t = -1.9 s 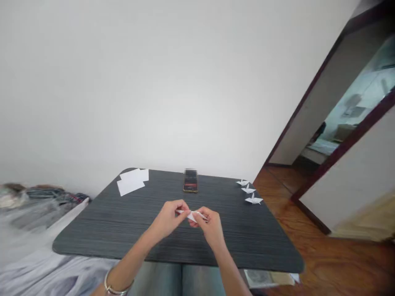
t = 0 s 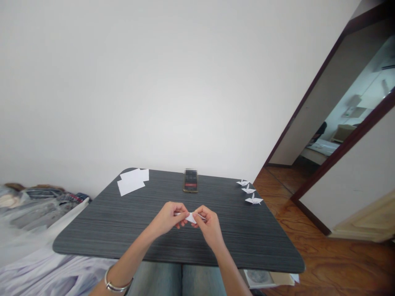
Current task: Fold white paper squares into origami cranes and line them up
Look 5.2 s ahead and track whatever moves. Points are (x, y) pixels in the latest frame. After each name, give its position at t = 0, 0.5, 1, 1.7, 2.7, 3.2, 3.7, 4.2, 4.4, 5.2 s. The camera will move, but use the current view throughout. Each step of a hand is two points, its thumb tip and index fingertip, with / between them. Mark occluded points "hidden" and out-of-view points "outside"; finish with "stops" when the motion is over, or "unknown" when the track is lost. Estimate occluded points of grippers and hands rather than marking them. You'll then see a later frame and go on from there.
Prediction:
white folded paper crane: (191, 218) (192, 218) (193, 213) (193, 210) (195, 211) (193, 210) (192, 212) (191, 215) stops
left hand: (192, 213)/(189, 219) (191, 213)/(188, 220) (194, 215)/(193, 214) (189, 210)/(191, 206) (185, 224)/(194, 207) (193, 212)/(192, 206) (186, 213)/(192, 212) (190, 218)/(191, 217) (190, 215)/(189, 215) (189, 214)/(188, 216)

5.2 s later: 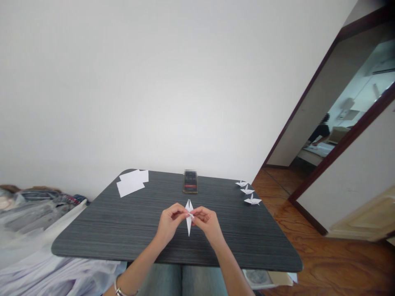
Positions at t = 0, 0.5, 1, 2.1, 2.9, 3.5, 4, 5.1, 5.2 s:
left hand: (189, 214)/(189, 216) (193, 213)/(191, 217) (193, 212)/(192, 214) (192, 209)/(189, 215) (193, 208)/(190, 215) (193, 203)/(195, 210) (193, 203)/(193, 208) stops

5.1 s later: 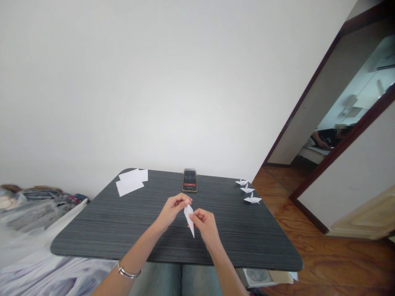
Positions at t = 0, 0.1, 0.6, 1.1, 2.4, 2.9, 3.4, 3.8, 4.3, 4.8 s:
left hand: (190, 201)/(191, 205) (190, 201)/(190, 206) (188, 202)/(189, 205) (186, 203)/(186, 208) (186, 206)/(182, 210) (185, 207)/(183, 213) (187, 213)/(187, 211) (188, 210)/(186, 210) (188, 208)/(187, 204) (187, 210)/(188, 212)
right hand: (189, 214)/(190, 220) (189, 214)/(190, 220) (189, 215)/(190, 221) (188, 216)/(189, 222) (190, 214)/(190, 221) (191, 213)/(190, 219) (191, 213)/(191, 219) (191, 213)/(190, 218) (192, 212)/(192, 214) (192, 214)/(193, 213)

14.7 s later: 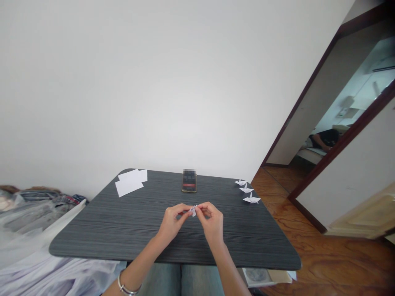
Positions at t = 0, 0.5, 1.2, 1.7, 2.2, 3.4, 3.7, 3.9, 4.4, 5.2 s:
white folded paper crane: (193, 210) (194, 211) (193, 213) (192, 212) (192, 211) (193, 218) (193, 218) (193, 220) (195, 225) (191, 207)
left hand: (192, 213)/(195, 211) (192, 213)/(196, 211) (194, 215)/(193, 216) (194, 213)/(193, 214) (194, 212)/(194, 212) (195, 221)/(197, 222) (194, 221)/(196, 221) (194, 222)/(195, 223) (197, 228)/(198, 228) (195, 211)/(190, 208)
right hand: (197, 208)/(196, 210) (197, 208)/(196, 209) (196, 211)/(196, 213) (196, 209)/(194, 210) (196, 209)/(193, 210) (196, 212)/(196, 215) (195, 218)/(194, 217) (196, 217)/(195, 219) (200, 220)/(199, 225) (196, 211)/(196, 214)

